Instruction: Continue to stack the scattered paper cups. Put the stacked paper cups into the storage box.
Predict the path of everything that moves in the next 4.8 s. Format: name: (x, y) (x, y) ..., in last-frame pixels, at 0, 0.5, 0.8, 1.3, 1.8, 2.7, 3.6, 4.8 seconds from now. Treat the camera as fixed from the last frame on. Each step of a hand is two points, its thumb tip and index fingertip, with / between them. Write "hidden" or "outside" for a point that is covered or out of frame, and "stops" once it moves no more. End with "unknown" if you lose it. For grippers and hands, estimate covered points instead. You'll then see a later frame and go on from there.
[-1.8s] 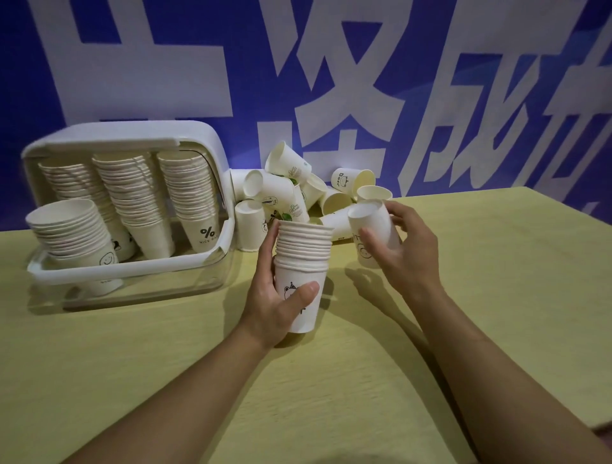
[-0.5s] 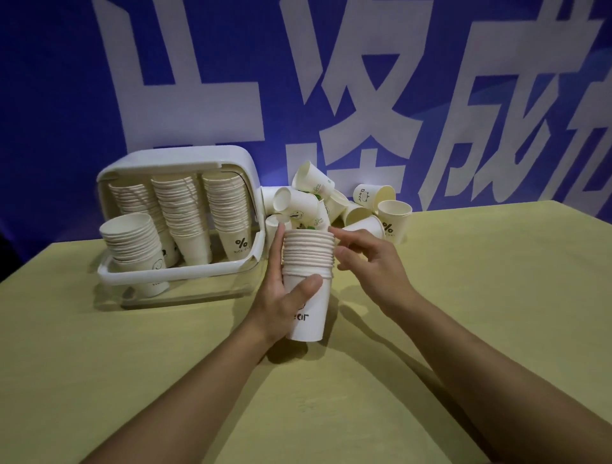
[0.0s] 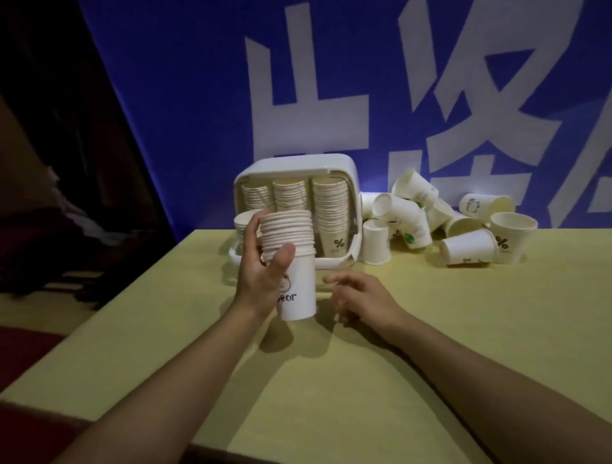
stack of paper cups with bear print: (291, 265) (285, 217) (293, 237) (287, 241) stops
white paper cup with small black drawing: (395, 209) (395, 209) (395, 209) (395, 209) (395, 209) (398, 213) (413, 273) (422, 289)
white paper cup with black lettering: (469, 249) (469, 249) (469, 249) (469, 249) (469, 249) hidden (470, 243) (444, 239)
left hand: (295, 246)/(269, 214) (299, 213)/(259, 185) (308, 236)/(276, 207) (304, 242)/(269, 216) (390, 282)/(392, 273) (373, 279)/(377, 262) (432, 266)/(406, 235) (436, 282)/(424, 241)
right hand: (335, 289)/(323, 281) (341, 294)/(331, 295) (343, 295)/(332, 295) (342, 295)/(331, 296) (404, 244)/(394, 239) (395, 226)/(396, 185) (457, 269)/(449, 258) (449, 257)/(474, 230)

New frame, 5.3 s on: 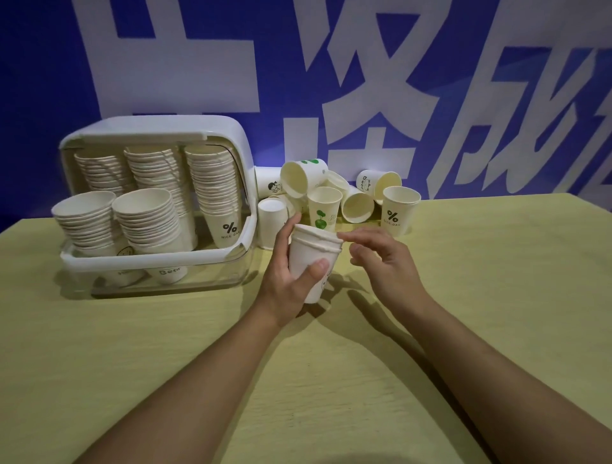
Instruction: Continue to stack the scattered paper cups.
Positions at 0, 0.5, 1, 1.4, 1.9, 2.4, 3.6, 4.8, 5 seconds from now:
white paper cup with small black drawing: (311, 271) (306, 265) (327, 271) (321, 270) (420, 256) (427, 264) (335, 254) (361, 288) (362, 288)
paper cup with percent logo: (399, 209) (401, 207) (380, 219) (333, 244) hidden hidden hidden hidden hidden
white paper cup with blue mark: hidden hidden (429, 198) (429, 198) (429, 198) (554, 230) (336, 216) hidden hidden
paper cup with bear drawing: (378, 184) (378, 184) (378, 184) (378, 184) (378, 184) (378, 184) (382, 202) (405, 214) (391, 217)
left hand: (327, 259)/(301, 212) (316, 251)/(297, 222) (349, 283)/(332, 225) (352, 278)/(320, 215) (448, 255)/(418, 199) (451, 266)/(425, 209) (361, 251)/(323, 203) (381, 289)/(369, 228) (383, 292)/(373, 228)
right hand: (349, 244)/(338, 230) (383, 214)/(419, 189) (369, 216)/(401, 187) (345, 251)/(343, 229) (502, 212)/(528, 197) (510, 223)/(553, 211) (377, 202)/(377, 189) (400, 221)/(431, 196) (412, 213)/(415, 215)

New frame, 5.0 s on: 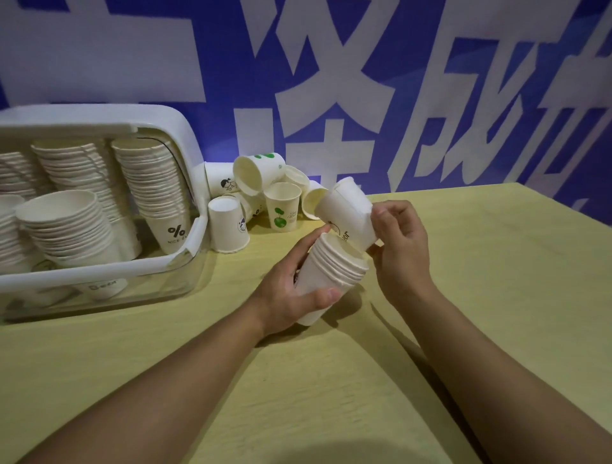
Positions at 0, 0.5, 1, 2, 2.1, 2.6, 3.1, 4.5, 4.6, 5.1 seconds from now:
white paper cup with small black drawing: (319, 292) (318, 286) (286, 262) (283, 260) (296, 268) (319, 291) (306, 278) (215, 289) (214, 290) (223, 298)
paper cup with bear drawing: (348, 213) (338, 217) (292, 211) hidden hidden hidden hidden hidden hidden hidden
paper cup with cartoon girl: (314, 200) (314, 200) (314, 200) (355, 218) (370, 213) (348, 212) (321, 220) hidden hidden hidden
paper cup with green leaves and script: (259, 173) (259, 173) (259, 173) (259, 173) (259, 173) (259, 173) (259, 173) (252, 174) (251, 167) (238, 193)
left hand: (341, 294)/(331, 226) (342, 283)/(315, 213) (307, 245)/(266, 198) (300, 242)/(264, 198) (310, 252)/(281, 204) (337, 289)/(326, 222) (324, 266)/(294, 206) (234, 268)/(199, 212) (235, 268)/(199, 211) (251, 284)/(208, 212)
right hand: (370, 209)/(373, 210) (344, 223)/(365, 179) (325, 217)/(327, 191) (339, 225)/(369, 183) (354, 219)/(399, 181) (360, 215)/(376, 208) (345, 223)/(344, 204) (263, 193)/(240, 154) (262, 187)/(238, 143) (233, 209)/(248, 136)

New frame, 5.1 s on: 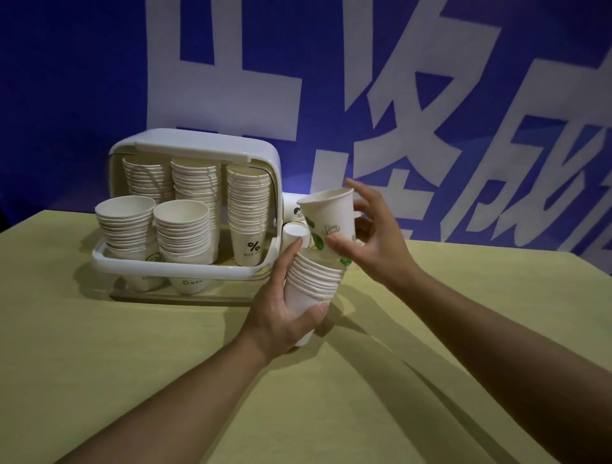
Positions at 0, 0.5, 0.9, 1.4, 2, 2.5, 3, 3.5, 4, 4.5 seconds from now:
white paper cup with small black drawing: (304, 313) (297, 314) (293, 312) (293, 312) (297, 315) (291, 310) (294, 307) (299, 313) (299, 323) (247, 277)
paper cup with green leaves and script: (328, 225) (310, 259) hidden hidden hidden hidden hidden hidden hidden hidden
paper cup with round green leaves: (350, 239) (350, 239) (350, 239) (353, 243) (331, 229) (302, 248) hidden hidden hidden hidden
paper cup with round black logo: (346, 216) (346, 216) (346, 216) (346, 216) (346, 216) (346, 216) (343, 221) (354, 208) (317, 256) hidden
left hand: (329, 305)/(303, 237) (322, 301)/(291, 232) (317, 296)/(289, 236) (319, 299)/(293, 238) (325, 302)/(297, 235) (315, 293)/(280, 231) (317, 295)/(285, 232) (325, 302)/(298, 234) (338, 312)/(295, 229) (240, 291)/(197, 229)
right hand: (323, 237)/(346, 180) (336, 257)/(321, 249) (338, 254)/(373, 225) (341, 245)/(369, 218) (325, 230)/(350, 203) (328, 240)/(321, 231) (330, 229)/(350, 207) (350, 206)/(373, 177) (308, 284)/(325, 227) (243, 255)/(278, 184)

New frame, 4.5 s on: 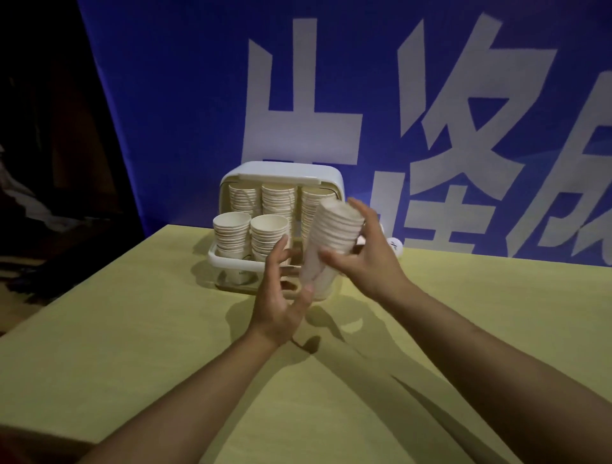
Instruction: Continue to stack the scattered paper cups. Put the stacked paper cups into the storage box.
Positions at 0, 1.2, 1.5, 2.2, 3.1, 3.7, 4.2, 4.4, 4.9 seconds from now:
paper cup with percent logo: (392, 248) (392, 248) (416, 242) (466, 231) (322, 275) (328, 301) (328, 297) (316, 293) (311, 279)
paper cup with blue round logo: (357, 246) (357, 246) (357, 246) (357, 246) (357, 246) (371, 251) (326, 273) (315, 273) (313, 266)
paper cup with black cartoon face: (363, 221) (363, 221) (363, 221) (363, 221) (363, 221) (363, 221) (363, 221) (363, 221) (363, 242)
left hand: (315, 281)/(285, 234) (369, 294)/(375, 270) (437, 292)/(445, 277) (435, 293)/(438, 274) (326, 291)/(296, 237) (336, 309)/(330, 271) (335, 307)/(313, 251) (321, 298)/(310, 264) (319, 289)/(308, 256)
right hand: (317, 254)/(345, 200) (376, 258)/(377, 241) (482, 267)/(480, 246) (457, 246)/(467, 213) (359, 247)/(369, 226) (369, 262)/(388, 240) (349, 280)/(344, 259) (350, 276)/(346, 254) (359, 259)/(356, 228)

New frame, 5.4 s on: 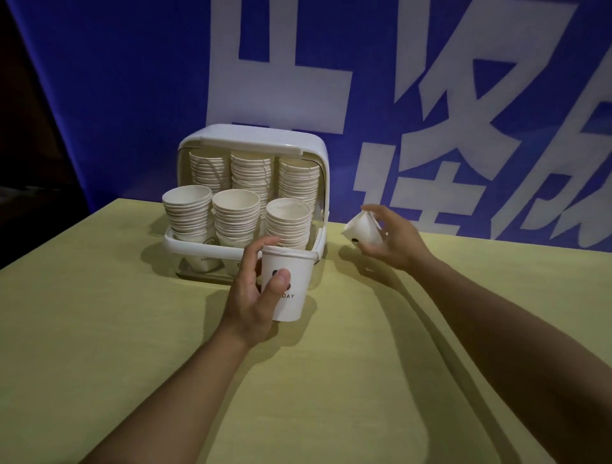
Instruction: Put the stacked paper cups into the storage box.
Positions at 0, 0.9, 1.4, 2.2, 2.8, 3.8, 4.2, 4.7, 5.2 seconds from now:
paper cup with percent logo: (286, 285) (225, 255) (239, 248) (230, 162) hidden (246, 198) (246, 198) (246, 198) hidden
paper cup with black cartoon face: (363, 231) (284, 197) (288, 204) stops
clear storage box lid with white handle: (251, 146) (251, 146) (251, 146) (251, 146) (251, 146) (251, 146) (252, 146) (248, 159) (249, 185)
left hand: (284, 272)/(281, 239) (225, 241)/(203, 200) (245, 233)/(221, 200) (202, 220)/(151, 177) (209, 225)/(183, 183) (245, 235)/(201, 187) (187, 147)/(168, 136) (171, 163)/(160, 151) (245, 226)/(192, 173)
right hand: (356, 246)/(363, 207) (280, 205)/(305, 174) (303, 213)/(313, 188) (213, 168)/(240, 130) (212, 208)/(215, 170) (277, 233)/(296, 192) (305, 177)/(321, 154) (299, 200)/(319, 173) (292, 232)/(310, 190)

